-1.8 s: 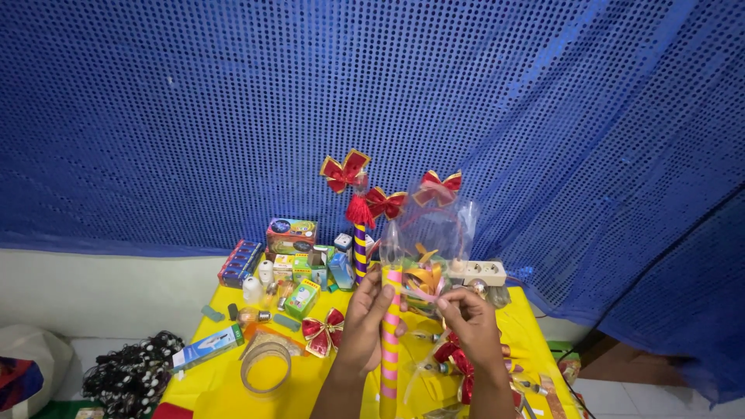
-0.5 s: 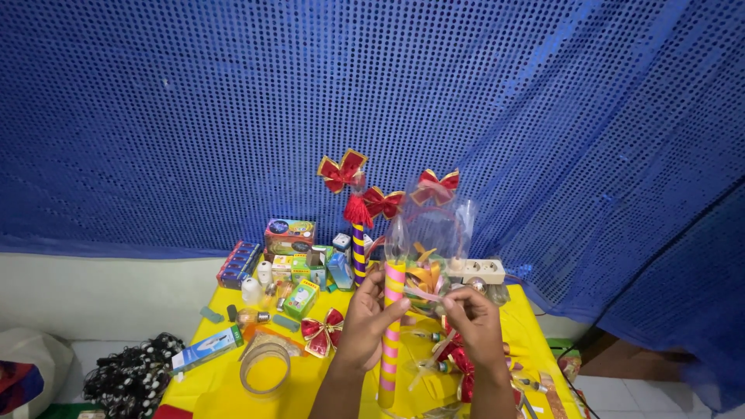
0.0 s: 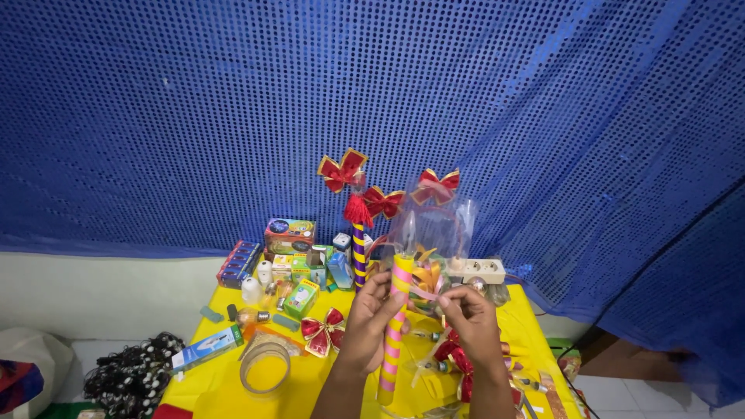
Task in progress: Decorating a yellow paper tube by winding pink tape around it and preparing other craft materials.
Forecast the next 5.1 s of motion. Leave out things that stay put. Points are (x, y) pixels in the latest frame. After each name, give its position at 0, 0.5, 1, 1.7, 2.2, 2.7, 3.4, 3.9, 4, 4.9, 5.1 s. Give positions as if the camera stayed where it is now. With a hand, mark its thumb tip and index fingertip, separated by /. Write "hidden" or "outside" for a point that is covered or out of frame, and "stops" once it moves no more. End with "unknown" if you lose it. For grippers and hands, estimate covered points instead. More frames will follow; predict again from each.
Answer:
yellow paper tube with pink stripes and bulb tip: (395, 324) (394, 323) (397, 322) (397, 319) (397, 316) (397, 314) (395, 312) (398, 307) stops

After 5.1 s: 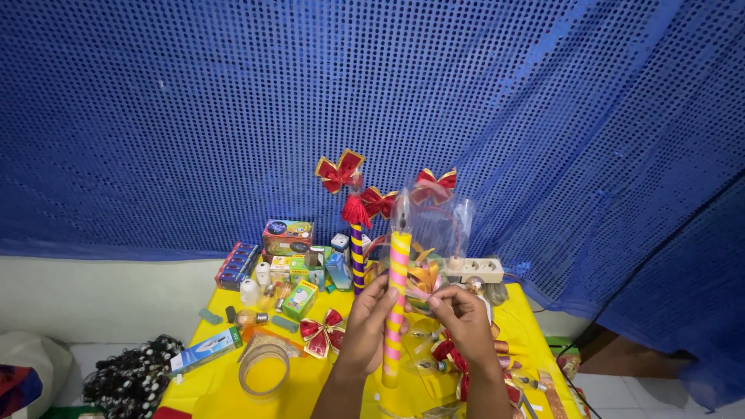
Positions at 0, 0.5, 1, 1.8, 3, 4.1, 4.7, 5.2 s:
yellow paper tube with pink stripes and bulb tip: (396, 305) (374, 294) (361, 286) (407, 294) (405, 296) stops
pink tape strip: (419, 294) (380, 310) (369, 291) (416, 297) stops
left hand: (394, 293)/(404, 277) (374, 282)/(379, 268) (349, 278)/(356, 265) (397, 302)/(394, 277) (397, 303)/(388, 271) (400, 309)/(391, 277) stops
right hand: (433, 302)/(431, 304) (404, 306)/(415, 279) (401, 321)/(389, 311) (459, 314)/(456, 297) (459, 310)/(453, 299) (450, 320)/(452, 302) (458, 304)/(447, 294) (451, 312)/(451, 290)

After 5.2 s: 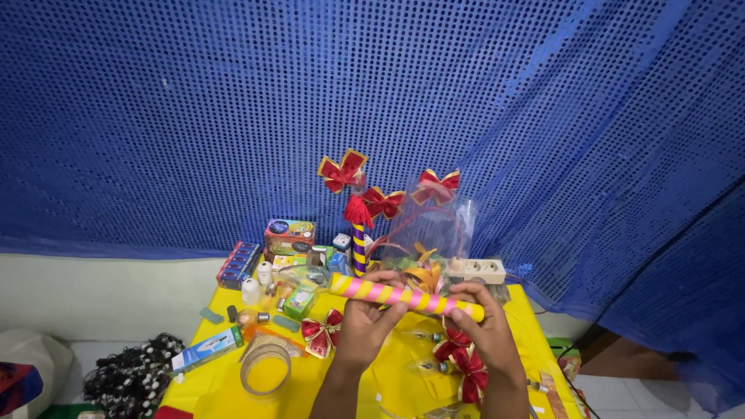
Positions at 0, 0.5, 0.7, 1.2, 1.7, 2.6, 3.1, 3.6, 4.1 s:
right hand: (453, 312)/(452, 290) (450, 315)/(446, 303) (447, 318)/(447, 300) (455, 308)/(444, 301) (451, 316)/(447, 302) (449, 315)/(443, 303) (450, 305)/(443, 295) stops

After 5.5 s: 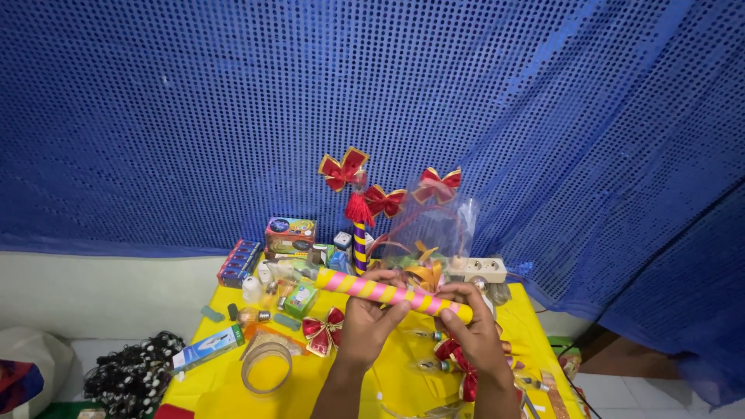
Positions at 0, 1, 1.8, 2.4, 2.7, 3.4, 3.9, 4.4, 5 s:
right hand: (443, 313)/(442, 289) (445, 310)/(441, 300) (445, 308)/(435, 299) (448, 304)/(427, 300) (441, 309)/(428, 296) (435, 314)/(427, 298) (436, 311)/(427, 299) (433, 322)/(428, 291) (421, 321)/(412, 300)

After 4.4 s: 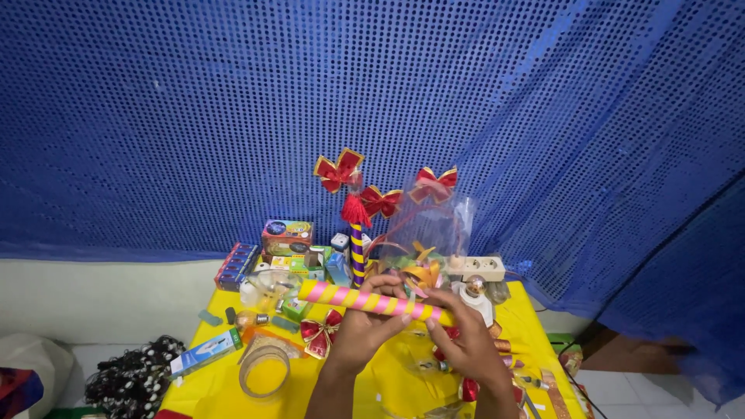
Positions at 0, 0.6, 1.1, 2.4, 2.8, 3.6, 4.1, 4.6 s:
right hand: (431, 325)/(425, 294) (419, 324)/(410, 303) (419, 324)/(411, 303) (439, 314)/(431, 302) (434, 316)/(433, 298) (426, 322)/(427, 304) (422, 323)/(423, 306) (418, 326)/(418, 309)

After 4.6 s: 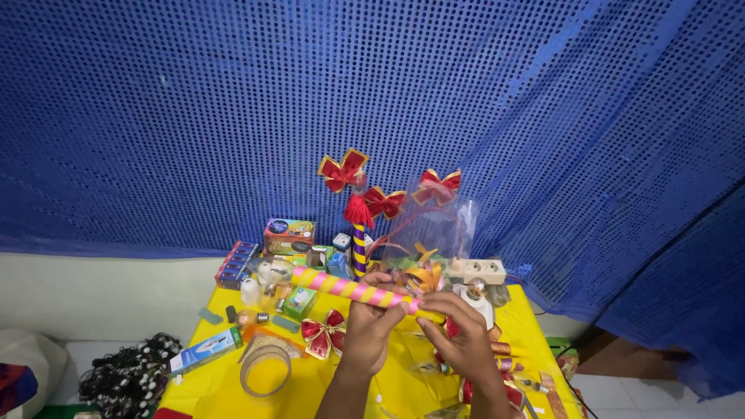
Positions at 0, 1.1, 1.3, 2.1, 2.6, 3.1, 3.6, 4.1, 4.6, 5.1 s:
yellow paper tube with pink stripes and bulb tip: (368, 293) (424, 312) (426, 319) (420, 311) (393, 328) (387, 362) (382, 367) (377, 374) (371, 369) (369, 370)
pink tape strip: (411, 305) (419, 316) (420, 323) (418, 315) (397, 346) (393, 381) (390, 384) (381, 393) (375, 388) (375, 389)
left hand: (403, 308)/(387, 278) (419, 333)/(419, 321) (420, 339)/(415, 326) (431, 324)/(432, 328) (399, 324)/(408, 333) (396, 354)/(399, 361) (375, 384)/(379, 365) (376, 386)/(377, 368) (370, 383)/(372, 366) (364, 379)/(370, 362)
right hand: (420, 325)/(420, 307) (495, 305)/(496, 264) (493, 299)/(502, 262) (501, 295)/(486, 271) (414, 373)/(410, 355) (403, 402)/(390, 383) (402, 400)/(391, 383) (392, 409)/(372, 398) outside/(373, 392) (390, 417)/(375, 392)

